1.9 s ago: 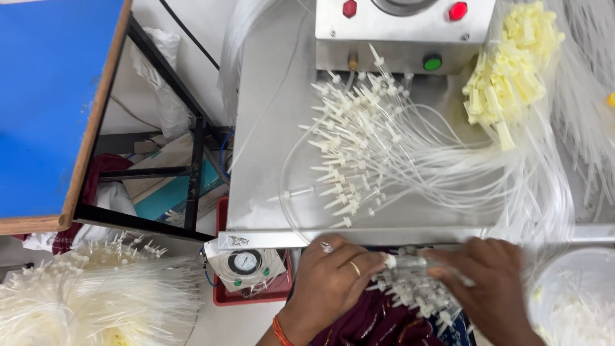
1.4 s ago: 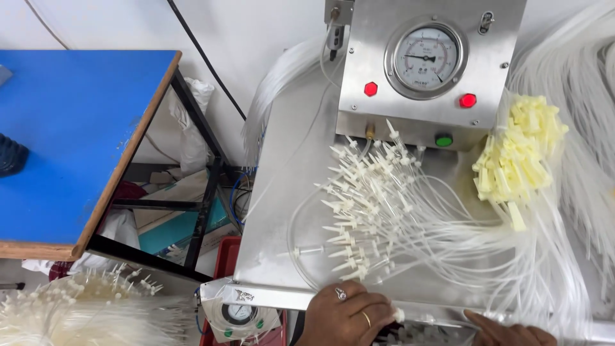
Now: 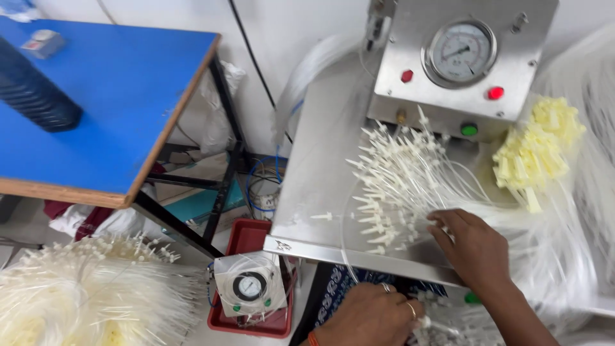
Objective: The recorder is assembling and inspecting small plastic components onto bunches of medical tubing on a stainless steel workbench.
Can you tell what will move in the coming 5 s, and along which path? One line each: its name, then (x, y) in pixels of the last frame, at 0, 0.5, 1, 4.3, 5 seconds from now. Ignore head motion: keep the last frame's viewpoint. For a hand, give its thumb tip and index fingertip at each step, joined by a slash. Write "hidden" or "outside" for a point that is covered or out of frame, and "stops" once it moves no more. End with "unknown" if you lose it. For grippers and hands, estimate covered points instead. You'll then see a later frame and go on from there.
clear air test hose: (344, 216) (345, 213) (345, 209) (339, 197) (339, 197)

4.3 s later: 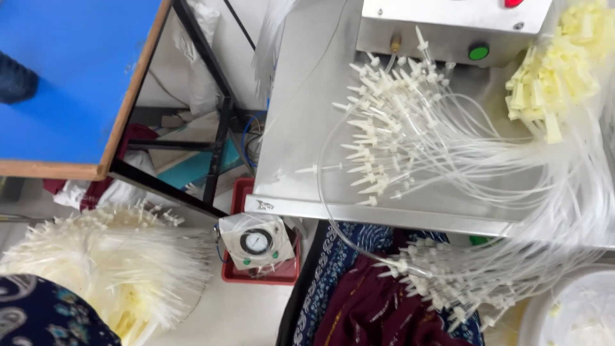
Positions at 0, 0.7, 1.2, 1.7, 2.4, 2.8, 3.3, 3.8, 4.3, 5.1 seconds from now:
clear air test hose: (319, 173) (319, 173) (325, 162) (312, 153) (301, 160) (308, 155) (331, 181) (307, 174) (303, 162) (297, 159)
clear tube with white spike: hidden hidden (442, 261) (416, 255) (420, 259) (422, 251) (410, 189) hidden hidden hidden
clear tube with white spike: hidden hidden hidden hidden hidden hidden hidden (402, 263) (412, 263) (414, 251)

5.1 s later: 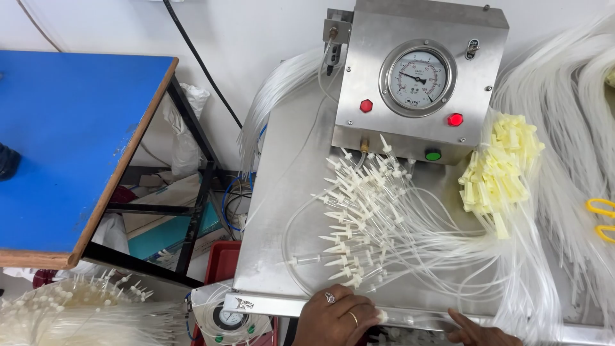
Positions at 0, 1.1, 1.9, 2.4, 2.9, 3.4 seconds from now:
clear air test hose: (285, 235) (319, 257) (294, 249) (280, 236) (287, 232) (291, 237)
clear tube with white spike: (399, 318) (393, 256) hidden hidden hidden hidden
clear tube with white spike: hidden hidden (414, 345) (392, 320) (404, 320) (403, 321)
left hand: (378, 319)/(370, 314) outside outside/(371, 332) (367, 328)/(369, 322) (384, 323)/(377, 319) (378, 327)/(377, 321)
right hand: (466, 337)/(457, 302) (405, 265)/(403, 251) outside/(422, 330) (454, 340)/(460, 337) (471, 327)/(468, 310) (472, 331)/(476, 311)

